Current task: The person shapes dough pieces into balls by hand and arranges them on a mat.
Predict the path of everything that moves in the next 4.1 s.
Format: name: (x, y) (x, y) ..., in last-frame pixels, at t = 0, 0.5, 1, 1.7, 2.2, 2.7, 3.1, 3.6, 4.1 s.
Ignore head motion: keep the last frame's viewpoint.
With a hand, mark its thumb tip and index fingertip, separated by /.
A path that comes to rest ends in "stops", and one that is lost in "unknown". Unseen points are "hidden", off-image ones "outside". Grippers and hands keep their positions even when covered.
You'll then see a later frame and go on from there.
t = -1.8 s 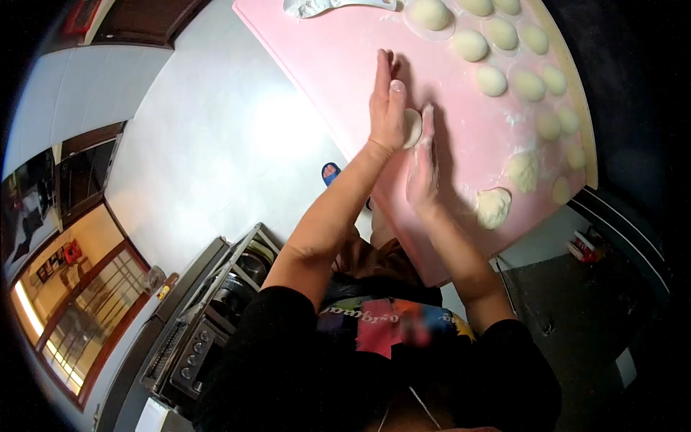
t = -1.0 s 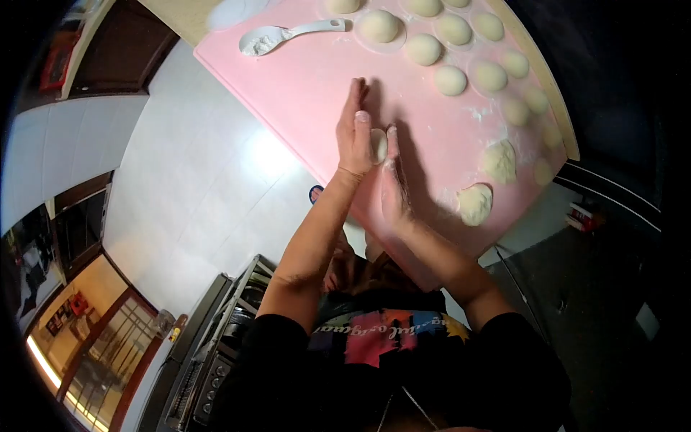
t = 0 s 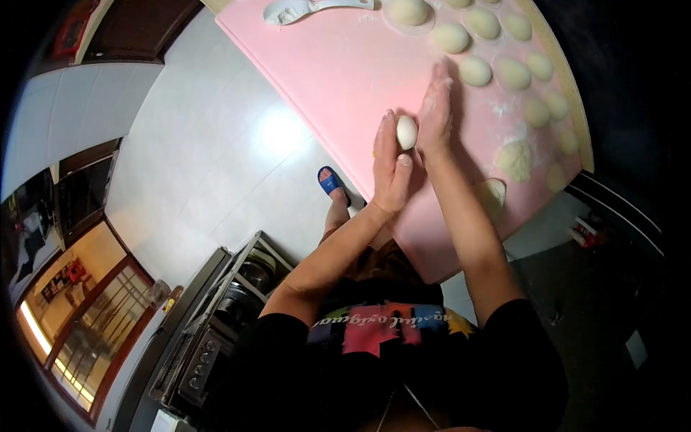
smooth dough ball: (406, 132) (385, 135) (492, 103) (484, 99) stops
pale dough piece: (515, 160) (515, 160) (507, 154) (495, 147) (449, 138) (433, 132) (433, 132) (427, 129) (416, 124)
rough dough lump: (491, 198) (491, 198) (491, 198) (491, 198) (491, 198) (491, 198) (491, 198) (491, 198) (482, 181)
left hand: (402, 147)/(388, 110) (348, 99)/(347, 86) (362, 94)/(355, 84) (362, 103)/(351, 87) (402, 115)/(399, 106) (401, 133)/(393, 112) (410, 133)/(394, 111) (412, 132)/(394, 110) (385, 118)/(382, 102)
right hand: (450, 90)/(437, 74) (375, 154)/(377, 121) (488, 113)/(511, 95) (482, 152)/(489, 133) (450, 145)/(460, 124) (495, 153)/(499, 146) (499, 142)/(502, 140) (418, 137)/(415, 132) (471, 168)/(483, 155)

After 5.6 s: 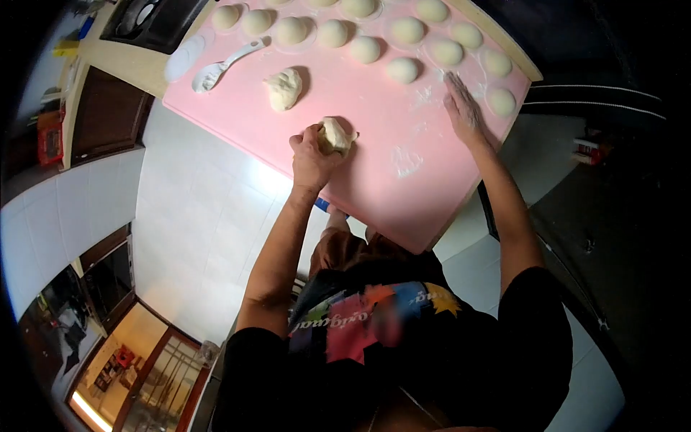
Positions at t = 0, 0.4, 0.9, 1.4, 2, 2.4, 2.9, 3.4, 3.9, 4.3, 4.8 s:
pale dough piece: (335, 136) (334, 136) (337, 143) (346, 134) (343, 157) (336, 141) (333, 148) (336, 168) (341, 153) (345, 141) (338, 144)
left hand: (340, 154)/(320, 126) (332, 152)/(316, 129) (343, 159)/(332, 139) (346, 148)/(325, 125) (350, 176)/(329, 149) (337, 150)/(310, 126) (332, 163)/(308, 138) (341, 181)/(322, 156) (351, 183)/(335, 159) (347, 151)/(328, 125) (342, 151)/(325, 130)
right hand: (439, 102)/(440, 79) (393, 177)/(405, 141) (333, 125)/(334, 109) (329, 113)/(332, 109) (335, 130)/(342, 116) (307, 111)/(319, 98) (317, 115)/(314, 88) (331, 127)/(336, 101) (337, 136)/(344, 111) (316, 104)/(316, 79) (308, 105)/(307, 80)

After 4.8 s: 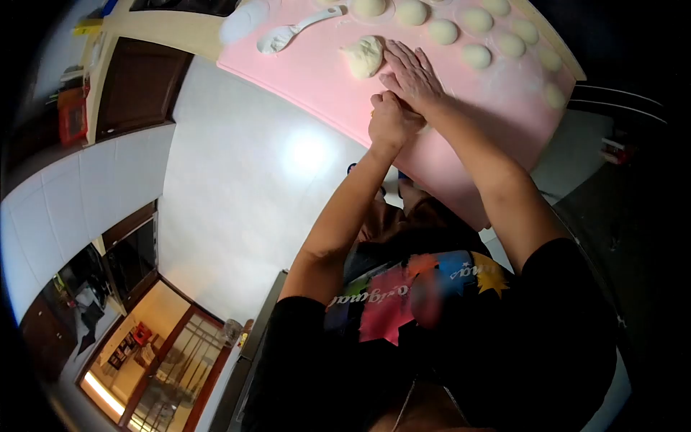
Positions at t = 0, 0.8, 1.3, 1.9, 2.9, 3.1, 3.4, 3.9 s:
pale dough piece: (415, 117) (420, 117) (423, 117) (423, 116) (422, 140) hidden hidden hidden
left hand: (420, 124)/(401, 102) (427, 145)/(411, 120) (431, 123)/(405, 99) (433, 122)/(408, 97) (425, 151)/(409, 124) (429, 118)/(412, 94) (436, 155)/(426, 132) (434, 138)/(418, 111)
right hand: (387, 76)/(386, 52) (406, 96)/(406, 75) (385, 72)/(390, 47) (396, 70)/(398, 49) (409, 100)/(412, 78) (405, 76)/(405, 56) (419, 117)/(425, 96) (414, 86)/(405, 73)

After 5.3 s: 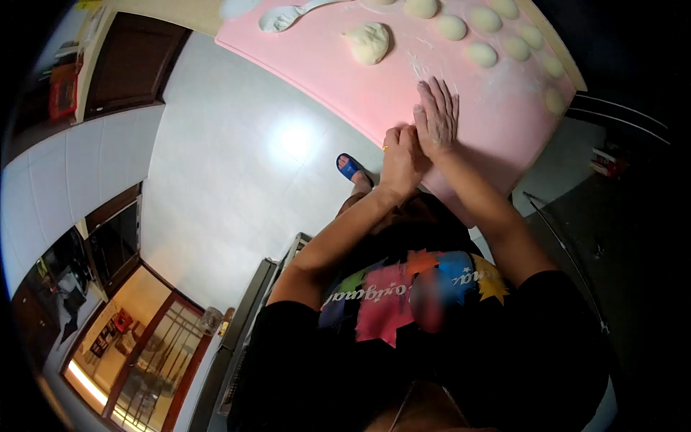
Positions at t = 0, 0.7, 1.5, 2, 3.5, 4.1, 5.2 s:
pale dough piece: hidden (410, 132) (415, 107) (402, 123) (418, 110) (390, 120) (407, 113)
left hand: (427, 151)/(414, 121) (419, 145)/(404, 115) (414, 115)/(396, 88) (409, 139)/(393, 108) (417, 122)/(402, 98) (392, 134)/(371, 113) (413, 129)/(395, 93)
right hand: (417, 104)/(425, 82) (408, 101)/(408, 76) (393, 71)/(395, 48) (397, 91)/(399, 65) (422, 57)/(391, 60) (420, 132)/(415, 108) (399, 76)/(402, 51)

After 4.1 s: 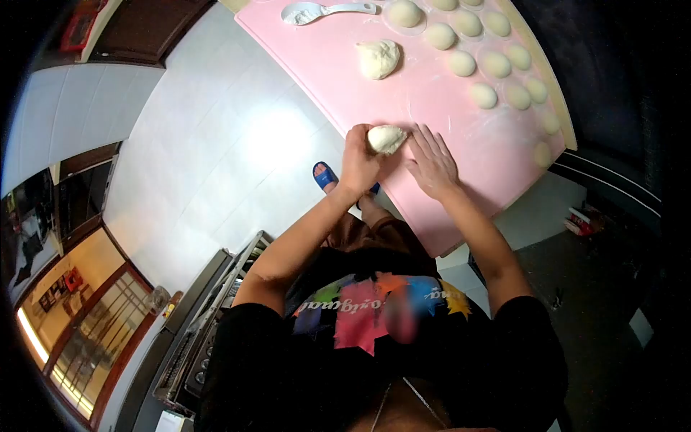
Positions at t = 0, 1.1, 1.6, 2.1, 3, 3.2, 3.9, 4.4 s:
pale dough piece: (385, 138) (403, 135) (402, 157) (402, 150) (403, 138) (412, 128) (410, 129) (412, 134)
left hand: (383, 151)/(369, 127) (405, 152)/(397, 114) (403, 168)/(395, 134) (407, 166)/(403, 137) (400, 151)/(391, 116) (413, 144)/(400, 117) (410, 147)/(398, 119) (410, 138)/(401, 104)
right hand: (409, 156)/(411, 133) (404, 99)/(414, 77) (406, 119)/(414, 97) (407, 119)/(416, 99) (398, 97)/(408, 75) (407, 79)/(405, 64) (406, 82)/(400, 71) (397, 84)/(407, 62)

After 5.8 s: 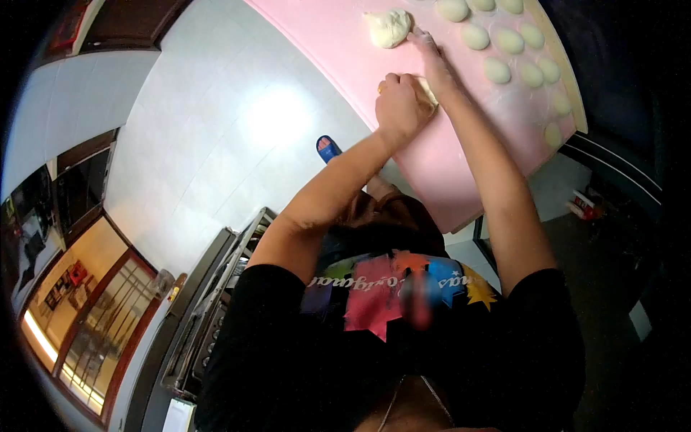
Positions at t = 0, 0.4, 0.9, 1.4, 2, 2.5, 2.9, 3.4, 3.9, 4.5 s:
pale dough piece: (425, 94) (416, 106) (412, 129) (421, 127) (432, 124) (387, 120) (390, 113) (415, 111) (417, 137) hidden
left hand: (424, 112)/(410, 83) (419, 122)/(405, 84) (413, 140)/(407, 106) (422, 135)/(414, 103) (422, 136)/(430, 106) (395, 126)/(382, 109) (399, 119)/(386, 103) (414, 127)/(406, 86) (417, 153)/(417, 116) (423, 161)/(421, 123)
right hand: (411, 47)/(416, 29) (413, 67)/(422, 45) (412, 91)/(422, 68) (421, 80)/(426, 61) (471, 93)/(461, 70) (482, 116)/(488, 93) (414, 132)/(420, 106) (411, 73)/(421, 49) (423, 101)/(434, 80) (432, 107)/(442, 87)

